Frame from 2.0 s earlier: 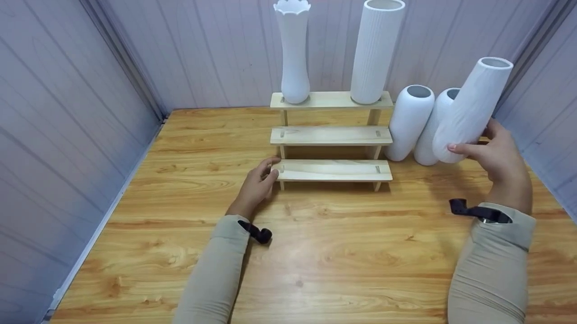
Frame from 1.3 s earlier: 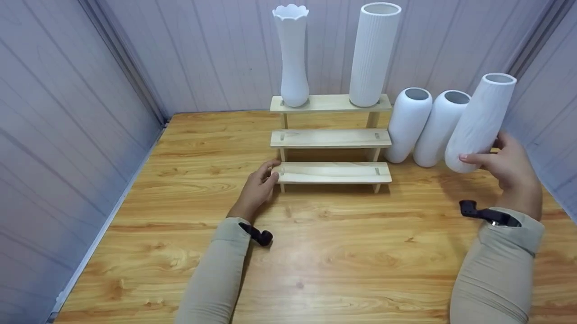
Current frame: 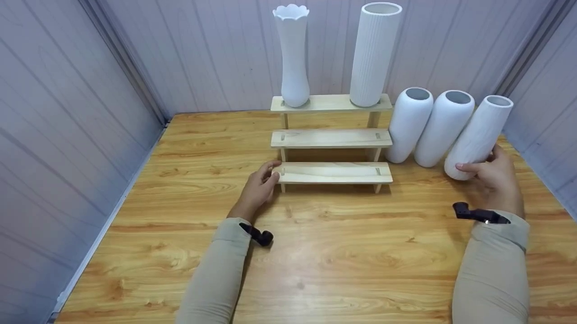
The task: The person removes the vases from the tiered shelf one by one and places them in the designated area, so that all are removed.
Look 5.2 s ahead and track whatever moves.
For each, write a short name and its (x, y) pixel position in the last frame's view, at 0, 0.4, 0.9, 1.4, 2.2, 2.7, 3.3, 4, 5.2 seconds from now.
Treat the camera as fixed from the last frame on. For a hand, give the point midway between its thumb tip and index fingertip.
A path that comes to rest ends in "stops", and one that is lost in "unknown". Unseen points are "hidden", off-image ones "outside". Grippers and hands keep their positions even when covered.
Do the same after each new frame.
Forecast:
right hand: (463, 149) (462, 151) (463, 150) (461, 150) (462, 150) (462, 149) (462, 149) (478, 128) (481, 93)

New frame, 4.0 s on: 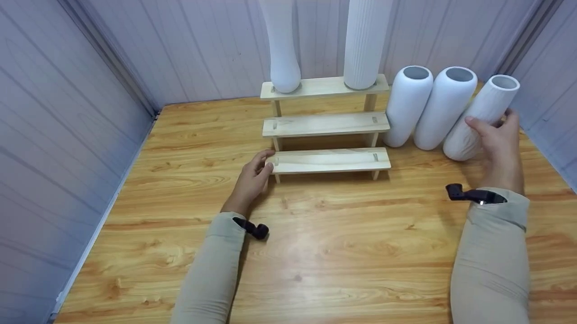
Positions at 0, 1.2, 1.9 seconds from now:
right hand: (481, 107) (485, 69) (435, 67)

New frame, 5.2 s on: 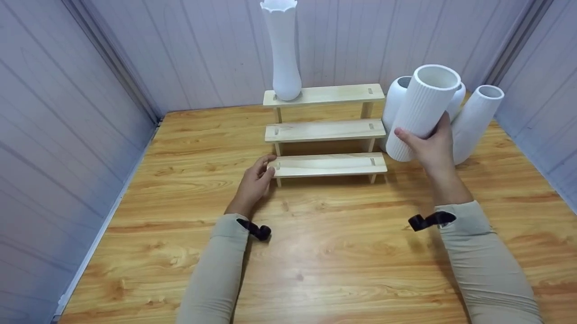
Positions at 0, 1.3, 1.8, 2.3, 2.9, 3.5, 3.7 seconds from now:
ribbed white cylindrical vase: (421, 113) (408, 135) stops
right hand: (410, 115) (400, 136) (402, 136) (417, 117) (407, 81) (332, 63) (312, 62)

